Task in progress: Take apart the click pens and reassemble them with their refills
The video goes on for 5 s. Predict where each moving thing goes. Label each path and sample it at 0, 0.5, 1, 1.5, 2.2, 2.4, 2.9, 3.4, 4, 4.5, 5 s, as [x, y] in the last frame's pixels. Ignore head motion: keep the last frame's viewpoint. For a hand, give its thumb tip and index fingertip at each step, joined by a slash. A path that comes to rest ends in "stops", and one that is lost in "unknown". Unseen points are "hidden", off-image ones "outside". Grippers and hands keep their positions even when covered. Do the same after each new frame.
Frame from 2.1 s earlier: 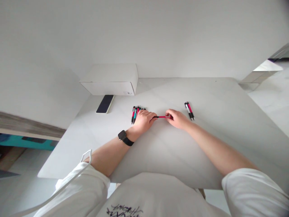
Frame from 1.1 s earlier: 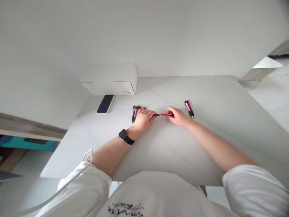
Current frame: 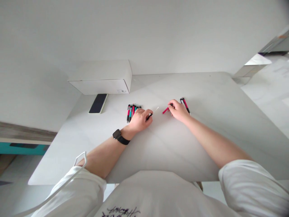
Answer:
red click pen barrel: [168, 109] [171, 108] [167, 115] [168, 116] [168, 116] [168, 116] [168, 116] [168, 116] [168, 116] hidden hidden
black pen grip section: [149, 116] [150, 116] [151, 116] [149, 115] [146, 114] [146, 113] [147, 113] [148, 112] [145, 111] [146, 112] [148, 113]
white pen refill: [156, 110] [157, 110] [158, 112] [158, 111] [162, 106] [160, 113] [159, 114] [158, 117] stops
left hand: [151, 117]/[153, 114] [152, 117]/[154, 114] [153, 117]/[155, 114] [153, 116]/[154, 115] [150, 113]/[151, 113] [150, 112]/[151, 113] [151, 112]/[152, 113] [152, 112]/[152, 112] [150, 111]/[148, 108] [152, 112]/[151, 112] [153, 114]/[149, 111]
right hand: [169, 107]/[168, 106] [171, 106]/[170, 105] [166, 111]/[163, 109] [163, 110]/[162, 111] [169, 102]/[168, 104] [163, 105]/[163, 109] [158, 108]/[161, 108] [152, 112]/[153, 113] [158, 109]/[157, 110] [157, 111]/[155, 113] [152, 112]/[152, 114]

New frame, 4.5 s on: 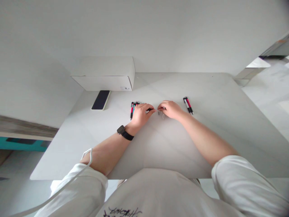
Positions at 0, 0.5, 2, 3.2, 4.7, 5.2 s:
black pen grip section: [149, 110] [152, 111] [154, 105] [157, 104] [156, 114] [156, 114]
silver pen tip cone: hidden hidden [150, 106] hidden [152, 114] [152, 114]
left hand: [156, 110]/[154, 110] [157, 112]/[153, 109] [149, 105]/[149, 111] [149, 112]/[147, 115] [145, 102]/[142, 112] [126, 94]/[129, 107]
right hand: [160, 110]/[158, 111] [156, 110]/[155, 112] [157, 105]/[157, 105] [160, 103]/[158, 102] [167, 96]/[167, 103] [178, 93]/[180, 98]

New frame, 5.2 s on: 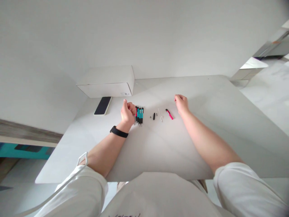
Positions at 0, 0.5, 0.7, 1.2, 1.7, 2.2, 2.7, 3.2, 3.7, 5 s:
black pen grip section: [154, 116] [154, 116] [154, 116] [153, 117] [154, 107] [153, 109] [153, 109] [153, 110] [152, 109] [151, 113]
silver pen tip cone: [150, 117] [150, 117] [150, 117] [150, 113] [149, 109] [149, 109] [149, 110] [150, 110] [148, 110] hidden
left hand: [125, 99]/[129, 111] [144, 107]/[144, 107] [150, 118]/[152, 113] [145, 108]/[146, 108] [148, 110]/[148, 109] [149, 110]/[149, 110] [149, 110]/[149, 114] [149, 112]/[150, 111] [148, 111]/[149, 110] [152, 115]/[152, 114]
right hand: [175, 96]/[177, 101] [173, 96]/[171, 99] [162, 106]/[159, 104] [155, 114]/[153, 115] [157, 108]/[154, 107] [156, 110]/[152, 109] [157, 110]/[152, 109] [156, 110]/[153, 109] [155, 112]/[155, 111] [154, 113]/[153, 113]

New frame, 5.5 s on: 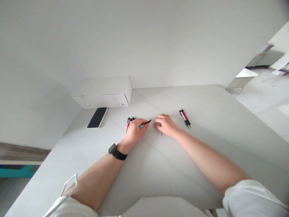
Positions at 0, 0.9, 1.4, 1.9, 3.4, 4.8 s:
black pen grip section: [148, 122] [150, 124] [150, 123] [149, 124] [145, 117] [149, 122]
white pen refill: [161, 133] [161, 133] [161, 133] [161, 133] [154, 126] [155, 117]
right hand: [155, 126]/[155, 125] [154, 120]/[154, 121] [155, 120]/[154, 120] [154, 121]/[152, 121] [156, 126]/[154, 129] [154, 120]/[152, 118]

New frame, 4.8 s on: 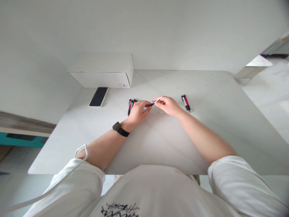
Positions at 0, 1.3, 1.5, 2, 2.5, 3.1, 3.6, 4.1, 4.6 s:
red click pen barrel: hidden [155, 103] [143, 94] [157, 109] [155, 106] [156, 104] [170, 90] [168, 92] [167, 96]
black pen grip section: [150, 105] [157, 121] [157, 121] [157, 121] [157, 121] [157, 121] [157, 121] [147, 98] [151, 102]
white pen refill: [158, 100] [166, 123] [166, 123] [166, 123] [166, 123] [166, 123] [165, 123] [152, 92] [157, 98]
left hand: [151, 107]/[152, 106] [152, 107]/[153, 108] [147, 100]/[150, 101] [152, 110]/[153, 109] [152, 110]/[152, 108] [154, 111]/[153, 108] [156, 124]/[157, 120] [145, 101]/[146, 102] [147, 104]/[149, 105]
right hand: [156, 103]/[154, 101] [157, 105]/[155, 103] [162, 107]/[160, 107] [164, 108]/[163, 108] [161, 104]/[162, 105] [155, 106]/[155, 105] [172, 83]/[171, 88] [166, 95]/[166, 93] [164, 98]/[163, 97]

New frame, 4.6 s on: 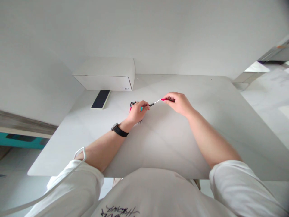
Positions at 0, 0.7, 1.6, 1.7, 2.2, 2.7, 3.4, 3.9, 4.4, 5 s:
red click pen barrel: [167, 99] [160, 107] [161, 106] [161, 107] [161, 106] [162, 104] [185, 91] [185, 94] [186, 93] [189, 92]
black pen grip section: [151, 105] [153, 109] [153, 107] [154, 107] [154, 106] [152, 105] [178, 102] [177, 103] [178, 104] [180, 102]
left hand: [148, 107]/[149, 108] [149, 108]/[150, 112] [150, 108]/[150, 108] [150, 108]/[150, 109] [150, 107]/[150, 107] [149, 106]/[149, 108] [159, 129]/[162, 130] stops
right hand: [164, 101]/[163, 100] [159, 108]/[158, 109] [159, 107]/[159, 107] [159, 108]/[159, 108] [159, 107]/[159, 107] [159, 107]/[159, 104] [190, 81]/[183, 86] [190, 84]/[186, 92] [191, 84]/[187, 92] [195, 83]/[190, 92]

